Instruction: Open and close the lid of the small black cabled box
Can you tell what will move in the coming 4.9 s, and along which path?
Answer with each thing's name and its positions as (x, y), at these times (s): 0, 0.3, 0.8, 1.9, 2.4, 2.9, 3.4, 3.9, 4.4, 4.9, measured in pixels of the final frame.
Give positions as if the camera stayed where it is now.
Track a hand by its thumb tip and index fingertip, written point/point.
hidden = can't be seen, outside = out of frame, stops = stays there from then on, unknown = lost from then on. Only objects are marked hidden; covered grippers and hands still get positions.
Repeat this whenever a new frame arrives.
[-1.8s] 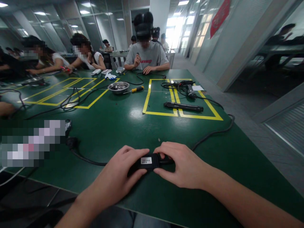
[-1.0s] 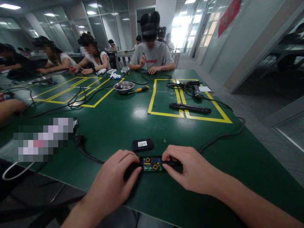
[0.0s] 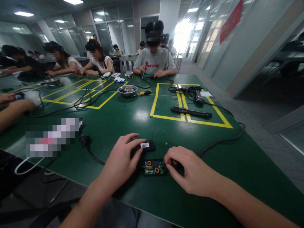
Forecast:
black box lid with white label: (145, 146) (147, 149) (154, 166) (146, 146) (146, 146) (146, 146) (146, 145) (154, 164) (148, 143) (148, 146)
left hand: (140, 149)/(146, 144) (143, 155)/(150, 146) (148, 173)/(158, 163) (139, 161)/(144, 163) (140, 165)/(145, 168) (140, 159)/(147, 163) (141, 151)/(150, 144) (147, 169)/(161, 162) (141, 150)/(143, 148) (140, 165)/(142, 169)
right hand: (169, 165)/(168, 169) (171, 169)/(164, 161) (165, 175)/(162, 166) (166, 169)/(165, 169) (165, 166)/(163, 167) (168, 164)/(167, 169) (170, 167)/(170, 170) (164, 172)/(160, 164) (166, 166)/(167, 165) (166, 168)/(165, 168)

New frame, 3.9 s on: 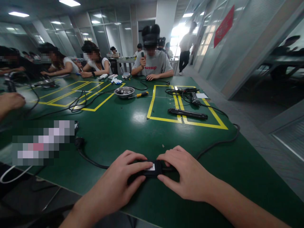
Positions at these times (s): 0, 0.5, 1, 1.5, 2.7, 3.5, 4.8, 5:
black box lid with white label: (150, 168) (145, 146) (144, 149) (144, 149) (147, 161) (151, 168) (145, 152) (145, 152)
left hand: (143, 174)/(157, 166) (137, 153)/(140, 151) (137, 169)/(139, 173) (137, 167)/(138, 175) (143, 166)/(152, 156) (149, 178)/(159, 167) (137, 171)/(139, 173) (136, 169)/(139, 172)
right hand: (160, 176)/(156, 168) (163, 170)/(164, 168) (163, 171)/(162, 172) (165, 169)/(166, 175) (166, 176)/(157, 154) (158, 177)/(155, 168) (163, 169)/(162, 171) (164, 168)/(163, 172)

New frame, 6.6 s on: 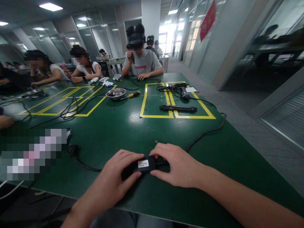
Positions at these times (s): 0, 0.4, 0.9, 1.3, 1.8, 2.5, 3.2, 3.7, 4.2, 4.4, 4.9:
black box lid with white label: (144, 164) (138, 148) (137, 151) (137, 151) (139, 151) (145, 166) (139, 151) (139, 151) (139, 151) (139, 148) (140, 152)
left hand: (137, 170)/(145, 160) (132, 154)/(133, 152) (131, 167)/(134, 170) (130, 168)/(134, 174) (131, 155)/(139, 149) (138, 173)/(147, 164) (130, 156)/(134, 157) (132, 170)/(136, 172) (130, 165)/(137, 168) (133, 156)/(141, 153) (133, 158)/(140, 152)
right hand: (153, 174)/(149, 158) (158, 170)/(155, 161) (158, 166)/(156, 166) (159, 165)/(159, 168) (161, 165)/(159, 165) (156, 173)/(153, 164) (159, 167)/(157, 167) (157, 165)/(156, 166) (160, 164)/(160, 168) (159, 163)/(160, 168) (161, 164)/(162, 169)

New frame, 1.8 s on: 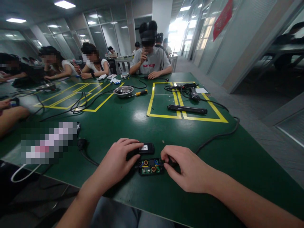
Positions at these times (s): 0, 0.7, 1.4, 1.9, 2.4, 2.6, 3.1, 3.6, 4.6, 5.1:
black box lid with white label: (144, 149) (151, 165) (144, 149) (145, 149) (145, 149) (145, 147) (146, 151) (151, 164) (139, 150) (143, 150)
left hand: (137, 153)/(144, 147) (144, 171)/(153, 163) (136, 154)/(139, 154) (137, 167)/(141, 170) (135, 162)/(142, 166) (138, 154)/(146, 152) (139, 155)/(145, 150) (143, 169)/(155, 162) (133, 156)/(133, 158) (136, 165)/(139, 170)
right hand: (167, 165)/(164, 165) (161, 173)/(158, 164) (164, 167)/(162, 166) (163, 165)/(161, 166) (165, 164)/(166, 168) (164, 163)/(166, 168) (167, 164)/(168, 169) (167, 163)/(159, 160) (166, 163)/(158, 158) (163, 165)/(161, 167)

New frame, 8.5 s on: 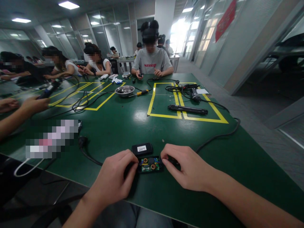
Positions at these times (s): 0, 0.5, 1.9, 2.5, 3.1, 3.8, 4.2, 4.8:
black box lid with white label: (143, 149) (142, 149) (142, 147) (152, 162) (150, 163) (151, 163) (149, 159) (139, 148)
left hand: (135, 162)/(138, 169) (133, 153)/(140, 148) (134, 152)/(139, 145) (140, 165)/(153, 159) (141, 169)/(149, 150) (142, 169)/(150, 153) (138, 164)/(145, 152) (136, 162)/(139, 166)
right hand: (165, 161)/(164, 166) (165, 161)/(165, 166) (164, 153)/(160, 158) (164, 153)/(157, 153) (160, 170)/(156, 160) (160, 170)/(156, 161) (161, 170)/(158, 157) (163, 165)/(164, 166)

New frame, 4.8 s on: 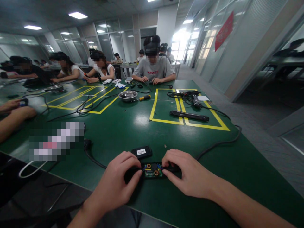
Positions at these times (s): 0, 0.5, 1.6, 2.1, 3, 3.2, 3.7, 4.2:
black box lid with white label: (142, 152) (142, 152) (141, 152) (153, 166) (155, 168) (155, 168) (156, 168) (150, 158)
left hand: (138, 166)/(141, 171) (138, 168)/(143, 173) (134, 156)/(139, 146) (144, 169)/(153, 164) (147, 175)/(154, 165) (146, 174)/(154, 166) (148, 175)/(155, 167) (139, 164)/(142, 160)
right hand: (165, 170)/(166, 172) (166, 168)/(165, 171) (172, 174)/(169, 168) (165, 181)/(158, 158) (165, 176)/(161, 168) (164, 176)/(160, 168) (163, 176)/(160, 167) (165, 174)/(162, 162)

